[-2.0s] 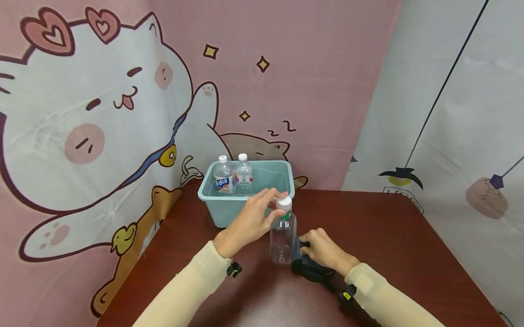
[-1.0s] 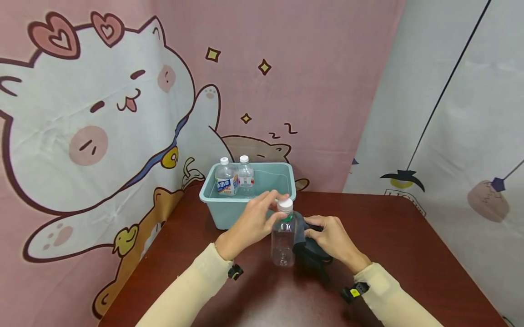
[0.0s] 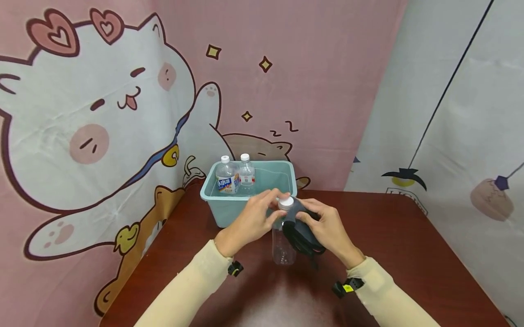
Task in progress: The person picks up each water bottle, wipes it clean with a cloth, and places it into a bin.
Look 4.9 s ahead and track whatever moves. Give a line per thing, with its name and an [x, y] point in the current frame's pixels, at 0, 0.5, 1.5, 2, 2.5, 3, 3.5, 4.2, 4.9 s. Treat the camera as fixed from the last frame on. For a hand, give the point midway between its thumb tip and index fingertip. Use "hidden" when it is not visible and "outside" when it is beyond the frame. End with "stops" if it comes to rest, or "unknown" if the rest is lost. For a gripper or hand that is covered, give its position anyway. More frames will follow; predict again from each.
dark gray cloth with pink trim: [300, 231] [303, 235] [311, 262] [312, 267] [313, 267] [310, 258] [308, 240] [304, 233] [314, 230]
right hand: [300, 207] [300, 214] [308, 247] [309, 254] [305, 248] [304, 237] [305, 218] [303, 212] [318, 209]

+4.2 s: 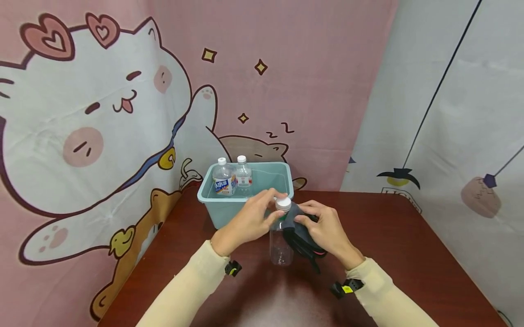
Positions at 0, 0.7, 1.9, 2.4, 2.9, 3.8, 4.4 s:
dark gray cloth with pink trim: [300, 233] [311, 229] [293, 229] [290, 231] [300, 240] [306, 269] [306, 265]
right hand: [299, 213] [314, 209] [295, 206] [291, 213] [298, 225] [301, 256] [301, 246]

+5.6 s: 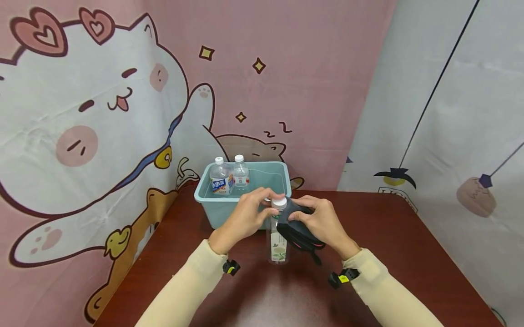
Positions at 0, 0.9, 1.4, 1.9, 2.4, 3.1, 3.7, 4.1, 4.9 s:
dark gray cloth with pink trim: [297, 229] [302, 237] [305, 246] [305, 263] [306, 267] [305, 257] [305, 241] [302, 235] [296, 231]
right hand: [293, 210] [296, 220] [300, 229] [303, 250] [300, 252] [300, 239] [300, 222] [297, 216] [292, 211]

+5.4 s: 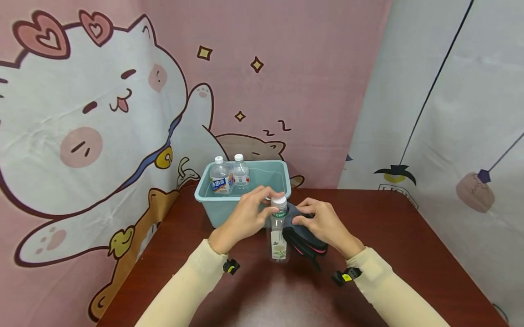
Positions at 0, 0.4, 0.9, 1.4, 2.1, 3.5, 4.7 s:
dark gray cloth with pink trim: [302, 235] [305, 250] [307, 266] [307, 260] [300, 233] [310, 221] [290, 226]
right hand: [296, 217] [300, 233] [299, 252] [299, 240] [294, 215] [313, 202] [291, 208]

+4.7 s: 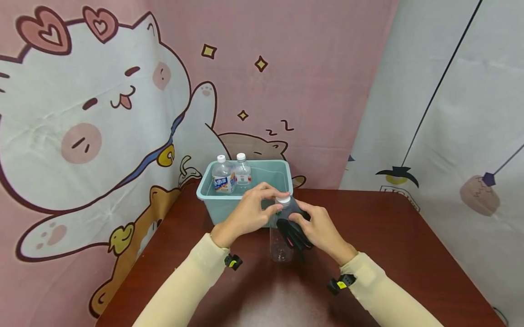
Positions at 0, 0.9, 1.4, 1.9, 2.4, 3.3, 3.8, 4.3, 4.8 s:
dark gray cloth with pink trim: [292, 226] [306, 249] [308, 263] [309, 261] [305, 239] [292, 229] [301, 239] [304, 266] [304, 267]
right hand: [294, 208] [301, 232] [299, 249] [300, 244] [300, 223] [289, 212] [295, 225] [294, 248] [294, 248]

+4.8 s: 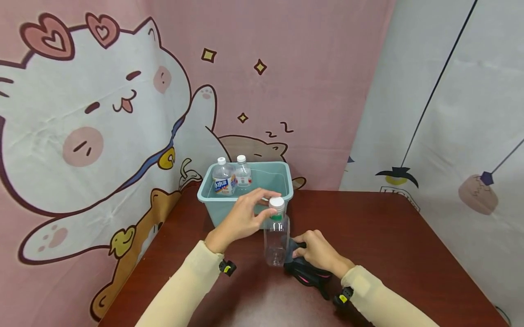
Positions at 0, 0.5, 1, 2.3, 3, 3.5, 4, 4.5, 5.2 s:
dark gray cloth with pink trim: [305, 268] [303, 255] [298, 235] [302, 251] [303, 269] [304, 264] [302, 241] [293, 234] [303, 227]
right hand: [295, 249] [297, 233] [295, 216] [296, 233] [296, 250] [297, 241] [296, 221] [290, 213] [303, 209]

